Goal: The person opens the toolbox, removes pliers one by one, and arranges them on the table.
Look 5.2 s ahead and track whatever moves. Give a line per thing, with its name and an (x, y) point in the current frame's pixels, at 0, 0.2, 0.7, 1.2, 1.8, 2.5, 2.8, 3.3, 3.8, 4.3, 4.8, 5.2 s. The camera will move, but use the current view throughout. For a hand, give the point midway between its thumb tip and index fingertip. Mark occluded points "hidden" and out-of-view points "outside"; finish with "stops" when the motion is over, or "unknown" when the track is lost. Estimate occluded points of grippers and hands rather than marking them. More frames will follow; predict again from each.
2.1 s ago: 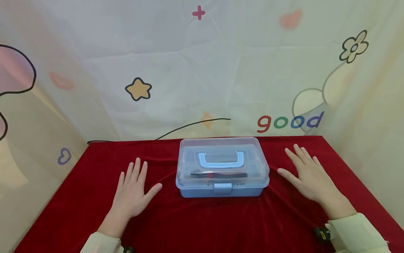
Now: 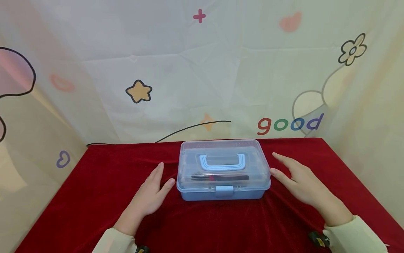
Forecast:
right hand: (270, 160) (269, 161) (265, 166) (262, 172) (250, 180) (237, 188) (234, 189) (229, 188) (228, 187) (228, 188) (229, 185) (231, 191)

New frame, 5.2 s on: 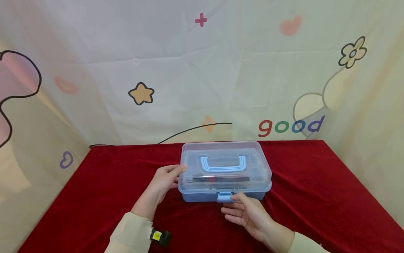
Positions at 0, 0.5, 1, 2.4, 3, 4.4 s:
left hand: (188, 162) (188, 162) (187, 162) (188, 162) (185, 159) (192, 169)
right hand: (232, 192) (232, 189) (231, 198) (244, 189) (252, 176) (258, 163)

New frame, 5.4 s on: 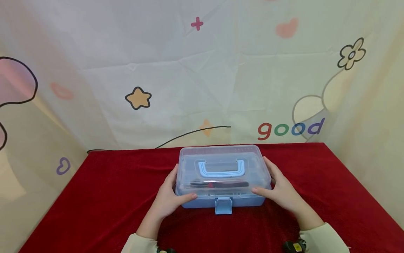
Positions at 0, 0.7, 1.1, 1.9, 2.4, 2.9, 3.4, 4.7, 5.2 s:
blue plastic toolbox with clear lid: (223, 177) (223, 177) (223, 177) (224, 176) (223, 176) (223, 174) (223, 173) (222, 171) (221, 169)
left hand: (192, 174) (188, 178) (187, 176) (186, 174) (183, 170) (183, 167) (183, 161) (183, 145) (184, 141)
right hand: (256, 168) (259, 175) (259, 172) (262, 170) (263, 169) (264, 164) (264, 159) (261, 143) (261, 138)

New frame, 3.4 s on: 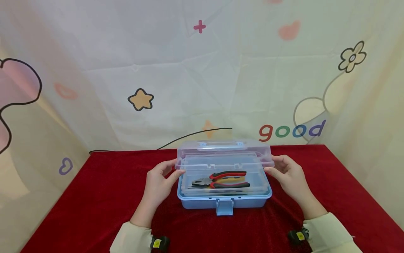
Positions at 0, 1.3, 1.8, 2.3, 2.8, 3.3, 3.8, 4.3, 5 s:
left hand: (185, 162) (184, 146) (185, 142) (185, 141) (184, 138) (184, 137) (186, 140) stops
right hand: (265, 160) (263, 145) (262, 140) (262, 135) (261, 132) (260, 130) (260, 134) (258, 139) (254, 137)

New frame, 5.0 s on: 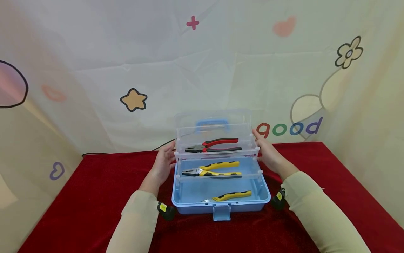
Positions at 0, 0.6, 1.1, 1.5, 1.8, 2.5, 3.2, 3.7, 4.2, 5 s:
left hand: (179, 142) (178, 147) (179, 147) (179, 148) (178, 152) (178, 154) (178, 161) (177, 165) (178, 172) (179, 172)
right hand: (251, 136) (247, 135) (247, 141) (247, 143) (248, 146) (248, 148) (251, 148) (251, 150) (253, 144) (236, 130)

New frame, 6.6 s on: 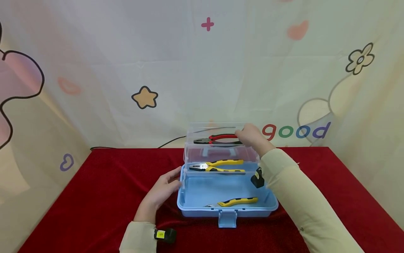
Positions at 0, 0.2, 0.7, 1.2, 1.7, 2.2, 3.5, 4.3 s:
red and black pliers: (217, 140) (215, 139) (212, 139) (212, 137) (212, 137) (212, 140) (216, 139) (226, 139)
right hand: (240, 136) (239, 137) (230, 136) (231, 136) (230, 136) (224, 141) (225, 138) (235, 138)

